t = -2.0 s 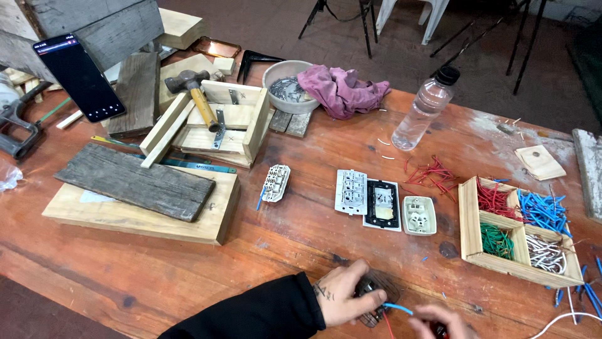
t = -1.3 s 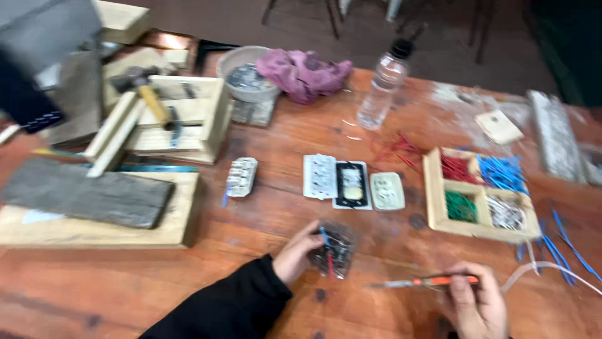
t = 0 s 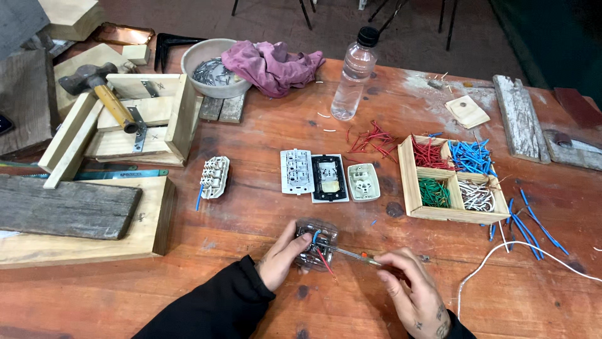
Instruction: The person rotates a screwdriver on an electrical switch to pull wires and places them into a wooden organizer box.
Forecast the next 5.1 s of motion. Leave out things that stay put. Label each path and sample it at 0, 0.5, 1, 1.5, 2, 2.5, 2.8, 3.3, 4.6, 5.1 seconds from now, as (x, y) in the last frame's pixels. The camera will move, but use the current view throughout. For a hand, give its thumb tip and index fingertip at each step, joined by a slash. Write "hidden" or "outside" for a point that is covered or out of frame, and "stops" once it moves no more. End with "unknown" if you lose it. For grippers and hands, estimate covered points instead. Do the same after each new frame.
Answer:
dark translucent electrical switch: (317, 245) (324, 250) (321, 246) (326, 252) (320, 247) (319, 245) (331, 243) (320, 253) (314, 247) (322, 253)
orange-handled screwdriver: (367, 258) (376, 261) (373, 254) (385, 260) (369, 259) (372, 255) (382, 255) (389, 270) (486, 310) (485, 293)
short blue wire: (315, 237) (326, 248) (327, 247) (327, 246) (319, 242) (323, 240) (345, 252) (339, 261) (412, 280) (419, 272)
left hand: (306, 236)/(292, 222) (316, 245)/(313, 230) (312, 240)/(321, 226) (313, 243)/(302, 228) (311, 240)/(320, 229) (311, 239)/(319, 228) (326, 258)/(329, 239) (325, 269)/(325, 242) (319, 251)/(312, 230) (316, 252)/(332, 255)
right hand: (385, 273)/(378, 260) (417, 264)/(399, 244) (387, 267)/(389, 261) (407, 266)/(400, 255) (399, 278)/(389, 270) (391, 272)/(381, 257) (391, 265)/(385, 250) (388, 265)/(394, 262) (420, 295)/(418, 299) (431, 275)/(425, 267)

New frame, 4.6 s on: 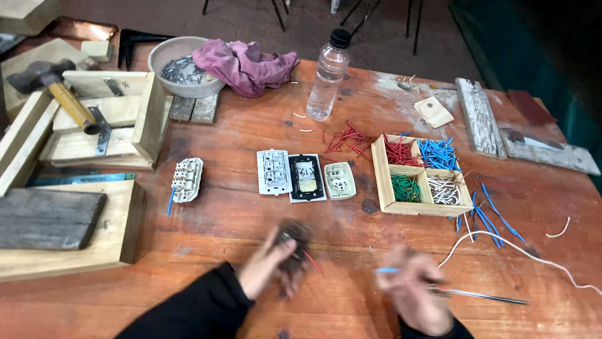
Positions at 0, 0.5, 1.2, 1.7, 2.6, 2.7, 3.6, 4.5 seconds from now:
orange-handled screwdriver: (453, 293) (453, 277) (521, 252) (467, 158) (358, 253) (356, 258) (351, 257) (343, 241)
short blue wire: (387, 270) (394, 262) (487, 214) hidden hidden hidden hidden hidden
left hand: (298, 248)/(290, 228) (294, 249)/(311, 251) (292, 244)/(302, 233) (290, 243)/(293, 227) (278, 242)/(291, 219) (278, 239)/(290, 225) (284, 248)/(290, 232) (288, 243)/(290, 230)
right hand: (395, 284)/(393, 287) (404, 264)/(399, 256) (492, 224)/(493, 218) (448, 167)/(446, 162) (366, 261)/(365, 247) (362, 264)/(364, 250) (355, 262)/(354, 253) (363, 243)/(360, 238)

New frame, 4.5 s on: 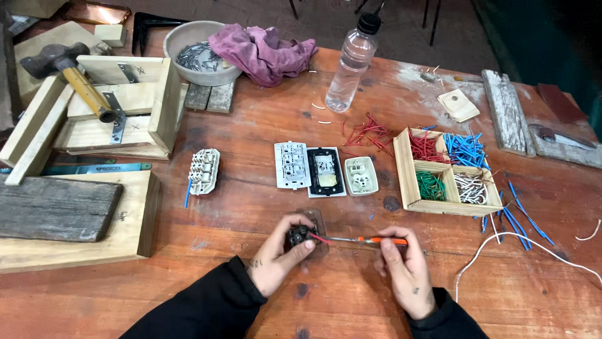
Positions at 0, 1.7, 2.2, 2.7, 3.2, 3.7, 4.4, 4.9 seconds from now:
dark translucent electrical switch: (306, 234) (301, 230) (282, 203) (271, 200) (271, 194) (270, 192) (287, 220) (302, 221)
orange-handled screwdriver: (365, 240) (355, 251) (317, 163) (289, 98) (267, 48) outside outside (597, 257)
purple cloth: (262, 54) (262, 54) (262, 54) (262, 54) (259, 45) outside outside (533, 329)
left hand: (310, 240)/(310, 226) (308, 243)/(304, 228) (288, 210)/(279, 194) (279, 203)/(271, 188) (276, 203)/(269, 187) (276, 200)/(270, 184) (287, 230)/(283, 210) (305, 236)/(301, 212)
right hand: (387, 243)/(383, 237) (375, 264)/(362, 251) (431, 254)/(441, 264) (274, 135)/(276, 182) (245, 61)/(269, 30) outside outside (600, 277)/(576, 249)

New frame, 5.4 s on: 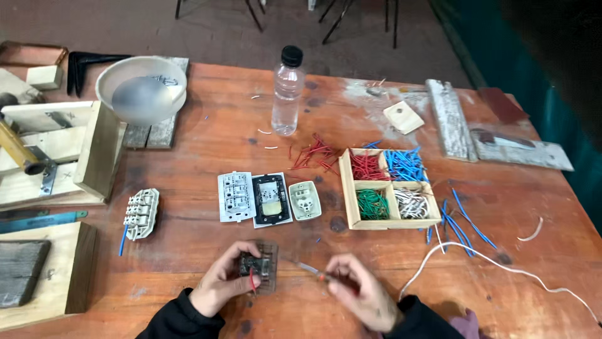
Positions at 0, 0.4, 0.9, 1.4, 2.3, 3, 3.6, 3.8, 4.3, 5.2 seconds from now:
orange-handled screwdriver: (325, 275) (327, 294) (324, 295) (326, 283) (314, 284) (318, 288) (321, 291) (319, 295) (323, 299) (323, 302)
left hand: (258, 276)/(255, 257) (266, 277)/(261, 258) (268, 278)/(266, 258) (271, 277)/(272, 258) (273, 275)/(271, 260) (272, 273)/(271, 256) (270, 274)/(267, 255) (271, 278)/(269, 257) (264, 278)/(257, 258) (268, 287)/(255, 264)
right hand: (333, 284)/(328, 271) (335, 305)/(331, 288) (332, 306)/(330, 287) (337, 290)/(328, 278) (328, 298)/(319, 282) (326, 306)/(326, 283) (332, 299)/(321, 285) (331, 300)/(321, 296) (337, 304)/(326, 300) (333, 320)/(333, 296)

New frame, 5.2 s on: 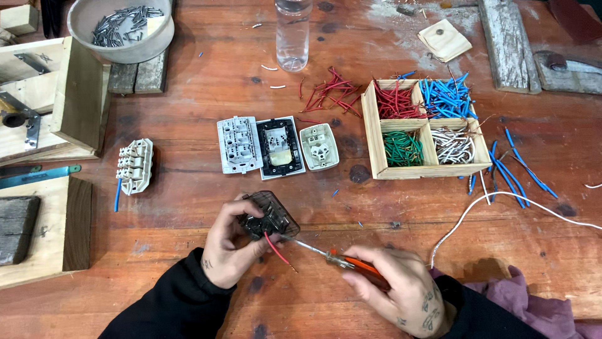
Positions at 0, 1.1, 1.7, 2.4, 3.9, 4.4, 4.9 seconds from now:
dark translucent electrical switch: (269, 218) (274, 223) (277, 224) (278, 227) (287, 235) stops
left hand: (274, 241)/(258, 217) (277, 245)/(267, 221) (280, 247)/(271, 227) (284, 240)/(278, 225) (288, 250)/(287, 228) stops
right hand: (348, 278)/(348, 253) (350, 274)/(346, 261) (340, 282)/(336, 267) (338, 268)/(339, 253) (367, 304)/(350, 294) (351, 302)/(345, 292) (369, 285)/(360, 272)

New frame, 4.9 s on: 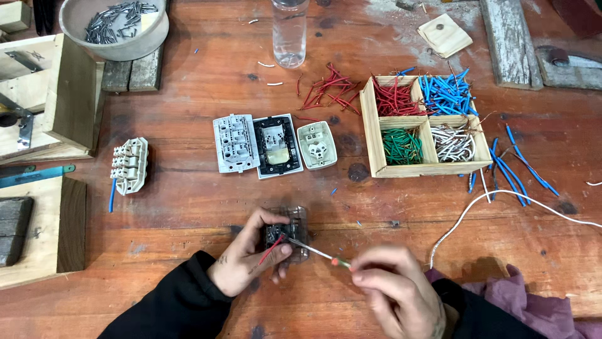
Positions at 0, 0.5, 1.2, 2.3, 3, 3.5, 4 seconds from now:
dark translucent electrical switch: (286, 234) (284, 232) (284, 232) (280, 228) (273, 220) stops
orange-handled screwdriver: (337, 262) (335, 258) (336, 252) (336, 242) (337, 239) stops
left hand: (287, 248)/(285, 228) (287, 246)/(283, 227) (286, 247)/(284, 226) (284, 242)/(281, 221) (280, 231)/(275, 210) stops
right hand: (368, 288)/(359, 274) (365, 298)/(352, 278) (368, 283)/(354, 266) (370, 261)/(354, 255) (367, 244)/(352, 234) (374, 240)/(362, 230) (368, 249)/(355, 235)

